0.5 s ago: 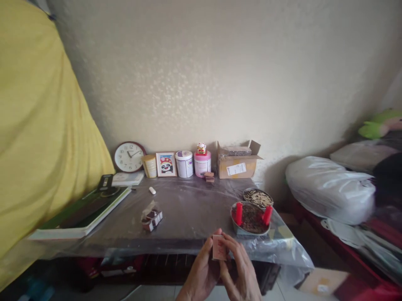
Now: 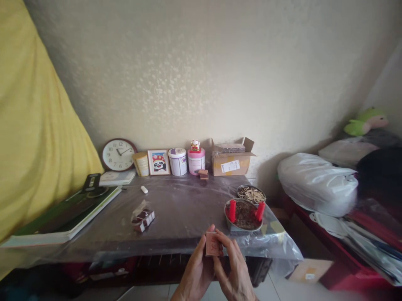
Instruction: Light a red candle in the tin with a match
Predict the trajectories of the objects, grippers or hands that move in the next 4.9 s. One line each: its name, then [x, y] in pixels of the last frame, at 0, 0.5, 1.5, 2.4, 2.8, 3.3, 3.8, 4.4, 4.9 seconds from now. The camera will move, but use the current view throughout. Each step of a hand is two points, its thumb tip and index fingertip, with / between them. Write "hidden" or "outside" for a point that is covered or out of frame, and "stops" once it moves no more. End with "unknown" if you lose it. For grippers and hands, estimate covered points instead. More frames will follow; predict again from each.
small brown matchbox: [213, 244] [214, 242] [208, 244] [207, 248] [211, 258] [211, 260] [212, 260] [213, 265] [208, 259]
left hand: [204, 237]/[212, 227] [205, 235]/[213, 225] [201, 233]/[212, 229] [205, 236]/[213, 242] [209, 241]/[219, 241] [210, 242]/[221, 245] [210, 244]/[220, 247] [212, 248]/[220, 247] [206, 243]/[213, 243]
right hand: [218, 255]/[215, 236] [219, 253]/[219, 235] [214, 255]/[212, 237] [216, 248]/[212, 237] [220, 249]/[215, 252] [220, 250]/[219, 255] [221, 253]/[219, 258] [227, 258]/[225, 261] [231, 250]/[227, 253]

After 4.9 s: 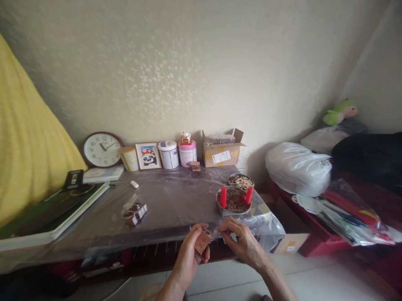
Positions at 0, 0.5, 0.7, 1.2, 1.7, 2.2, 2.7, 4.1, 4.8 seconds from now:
small brown matchbox: [202, 242] [201, 242] [201, 242] [197, 234] [200, 237] [201, 238] [206, 234] [212, 219] [212, 219]
wooden matchstick: [215, 232] [212, 239] [208, 237] hidden hidden hidden hidden [221, 219] [229, 220]
left hand: [200, 228]/[206, 227] [198, 226]/[203, 228] [198, 228]/[202, 228] [191, 223]/[195, 219] [194, 226]/[198, 221] [195, 226]/[200, 225] [201, 227]/[203, 218] [210, 222]/[213, 215] [212, 218]/[211, 212]
right hand: [224, 231]/[220, 234] [220, 239]/[214, 241] [214, 243]/[211, 246] [203, 249]/[206, 226] [203, 251]/[205, 229] [204, 250]/[206, 232] [206, 244]/[210, 229] [229, 224]/[226, 220] [236, 226]/[233, 222]

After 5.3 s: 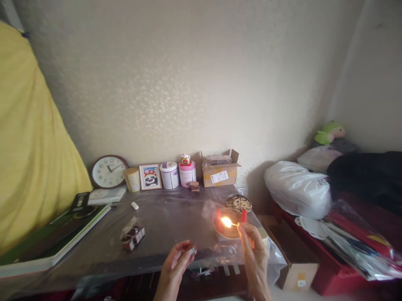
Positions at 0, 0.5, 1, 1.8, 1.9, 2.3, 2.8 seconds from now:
small brown matchbox: [189, 253] [184, 261] stops
wooden matchstick: [234, 224] [234, 221] [228, 215] [223, 212] stops
left hand: [187, 251]/[189, 244] [176, 260]/[180, 253] stops
right hand: [240, 230]/[239, 230] [239, 226]/[237, 226] [233, 219]/[234, 221] [228, 213]/[228, 216] stops

